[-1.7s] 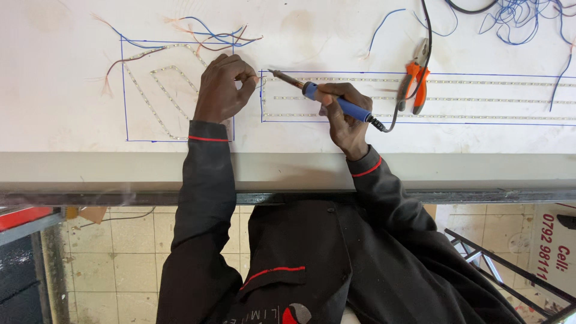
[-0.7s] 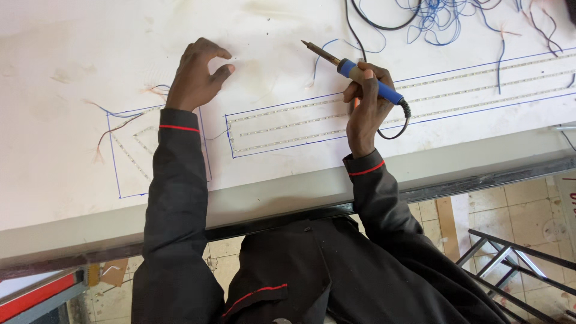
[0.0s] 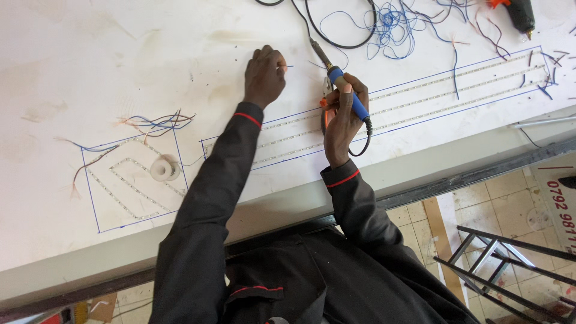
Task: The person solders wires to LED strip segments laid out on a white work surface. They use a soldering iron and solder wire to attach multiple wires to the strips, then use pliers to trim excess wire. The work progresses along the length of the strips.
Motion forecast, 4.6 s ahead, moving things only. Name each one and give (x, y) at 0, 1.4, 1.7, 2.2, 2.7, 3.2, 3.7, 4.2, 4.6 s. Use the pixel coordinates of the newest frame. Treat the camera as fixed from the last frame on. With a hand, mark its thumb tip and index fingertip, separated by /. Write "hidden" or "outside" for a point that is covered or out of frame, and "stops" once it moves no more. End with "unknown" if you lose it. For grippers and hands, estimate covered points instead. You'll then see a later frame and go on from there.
blue-handled soldering iron: (337, 77) (241, 159) (240, 160) (239, 160) (240, 161) (240, 160) (251, 137) (277, 104) (280, 125)
short blue wire: (290, 67) (199, 155) (198, 156) (199, 157) (200, 158) (200, 158) (195, 153) (194, 149) (181, 164)
left hand: (278, 70)/(280, 70) (195, 159)/(197, 157) (194, 160)/(197, 159) (194, 159)/(197, 159) (195, 161)/(198, 160) (196, 161)/(198, 160) (191, 156)/(194, 155) (190, 151)/(193, 149) (183, 148)/(185, 147)
right hand: (348, 84)/(341, 80) (248, 160)/(243, 156) (248, 160)/(243, 156) (246, 160)/(240, 156) (247, 160)/(242, 156) (247, 161)/(242, 157) (266, 133)/(257, 131) (289, 105)/(284, 99) (296, 122)/(292, 118)

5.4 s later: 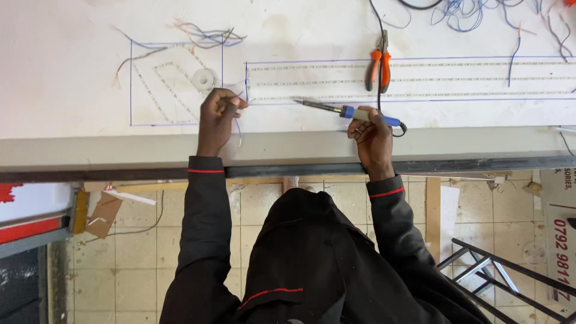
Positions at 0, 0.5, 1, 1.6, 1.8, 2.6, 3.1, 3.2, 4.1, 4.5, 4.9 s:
blue-handled soldering iron: (351, 112) (351, 114) (339, 110) (299, 89) (297, 88) (290, 88) (289, 87) (289, 88) (291, 87) (293, 88) (296, 88)
short blue wire: (238, 119) (245, 122) (238, 88) (246, 80) stops
left hand: (237, 99)/(236, 99) (248, 116)/(248, 118) (233, 82)/(238, 87) (245, 79)/(246, 85) stops
right hand: (374, 111)/(359, 107) (373, 112)/(360, 109) (361, 109)/(348, 108) (323, 77)/(309, 87) (319, 78)/(309, 88) (306, 83)/(302, 88) (305, 82)/(301, 88) (304, 82)/(300, 88) (307, 82)/(303, 87) (309, 82)/(305, 88) (314, 81)/(310, 88)

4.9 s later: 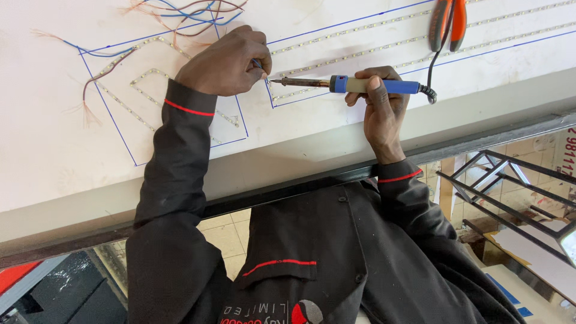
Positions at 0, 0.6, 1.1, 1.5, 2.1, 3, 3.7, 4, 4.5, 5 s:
blue-handled soldering iron: (343, 85) (352, 84) (356, 82) (357, 82) (359, 84) (350, 86) (342, 87) stops
short blue wire: (258, 66) (259, 66) (254, 54) (248, 50) stops
short brown wire: hidden hidden hidden (237, 7) outside (261, 70) (265, 71) stops
left hand: (256, 70)/(264, 80) (259, 69)/(263, 80) (264, 66)/(265, 49) (229, 13)/(225, 12) (221, 3)/(226, 11) (257, 66)/(265, 77) stops
right hand: (374, 77)/(360, 77) (386, 73)/(369, 78) (390, 74)/(374, 79) (392, 73)/(374, 77) (393, 75)/(376, 80) (383, 75)/(366, 80) (372, 80)/(357, 80) stops

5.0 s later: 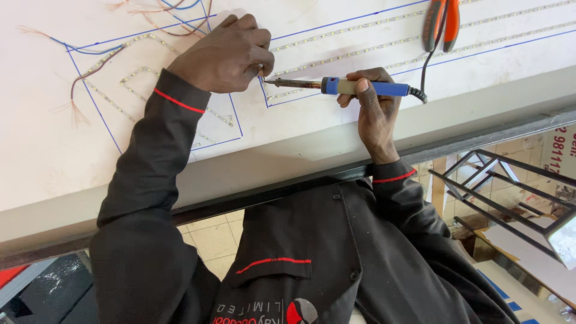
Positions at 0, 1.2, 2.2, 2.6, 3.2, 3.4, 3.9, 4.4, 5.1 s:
blue-handled soldering iron: (335, 86) (339, 86) (341, 86) (342, 86) (344, 86) (346, 86) (359, 70) (406, 60) outside
white spool of solder wire: hidden hidden hidden hidden hidden hidden hidden (148, 84) (281, 105)
short brown wire: (261, 68) (262, 71) (263, 74) (263, 74) (263, 74) (262, 61) (243, 40) stops
left hand: (255, 64)/(259, 78) (251, 64)/(259, 75) (249, 62)/(260, 73) (249, 62)/(259, 74) (249, 61)/(261, 74) (253, 52)/(258, 57) (222, 61)/(212, 50) (170, 84)/(154, 72) (310, 102)/(318, 95)
right hand: (363, 80)/(350, 79) (369, 80)/(357, 79) (370, 80)/(358, 80) (373, 79)/(360, 79) (374, 79)/(362, 80) (377, 79)/(363, 80) (392, 70)/(374, 66) (409, 90)/(413, 61) (441, 50)/(465, 18)

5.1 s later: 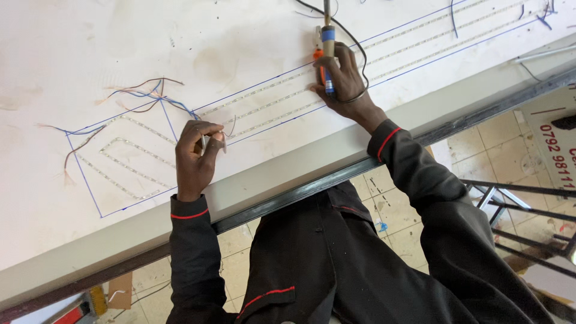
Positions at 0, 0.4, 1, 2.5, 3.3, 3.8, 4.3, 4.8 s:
blue-handled soldering iron: (328, 40) outside outside (422, 8) (361, 58) (362, 62) (364, 64) (366, 53)
orange-handled pliers: (319, 56) (374, 18) outside stops
white spool of solder wire: (204, 144) (297, 124) (324, 104) hidden hidden hidden hidden hidden
left hand: (217, 135)/(223, 130) (312, 114)/(312, 112) (327, 98)/(330, 92) (337, 106)/(336, 109) (343, 105)/(343, 104) (348, 98)/(346, 98) (357, 98)/(355, 97) (359, 91)/(360, 93)
right hand: (308, 87)/(316, 65) (387, 39)/(381, 30) outside (412, 45)/(410, 33) (368, 86)/(362, 85) (367, 94)/(365, 89) (370, 92)/(367, 91) (372, 83)/(372, 77)

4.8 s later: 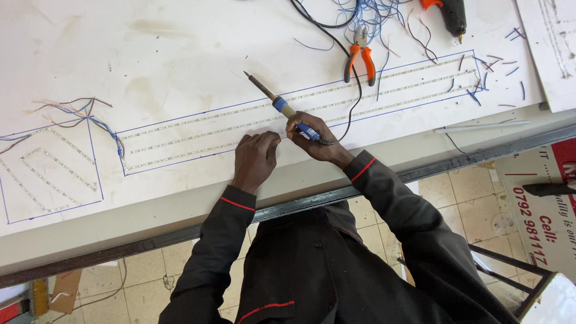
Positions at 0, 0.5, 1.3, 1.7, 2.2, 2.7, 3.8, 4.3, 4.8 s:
blue-handled soldering iron: (282, 105) (301, 92) (362, 45) (383, 44) (367, 48) (367, 57) (364, 59) (383, 52) (326, 65)
orange-handled pliers: (360, 53) (360, 53) (369, 43) (366, 49) (374, 42) stops
white spool of solder wire: hidden hidden hidden (235, 95) (255, 107) (232, 99) hidden hidden (311, 103)
left hand: (277, 138)/(279, 140) (288, 131)/(290, 133) (276, 114)/(285, 115) (259, 99)/(267, 96) (285, 111)/(289, 113) (259, 107)/(271, 103) (290, 113)/(290, 113) (310, 104)/(309, 107) (291, 75)/(289, 77)
right hand: (288, 133)/(286, 128) (304, 113)/(298, 106) (389, 48)/(376, 30) (421, 50)/(401, 29) (405, 51)/(380, 35) (388, 58)/(377, 54) (382, 59)/(371, 55) (408, 50)/(390, 47) (314, 109)/(316, 97)

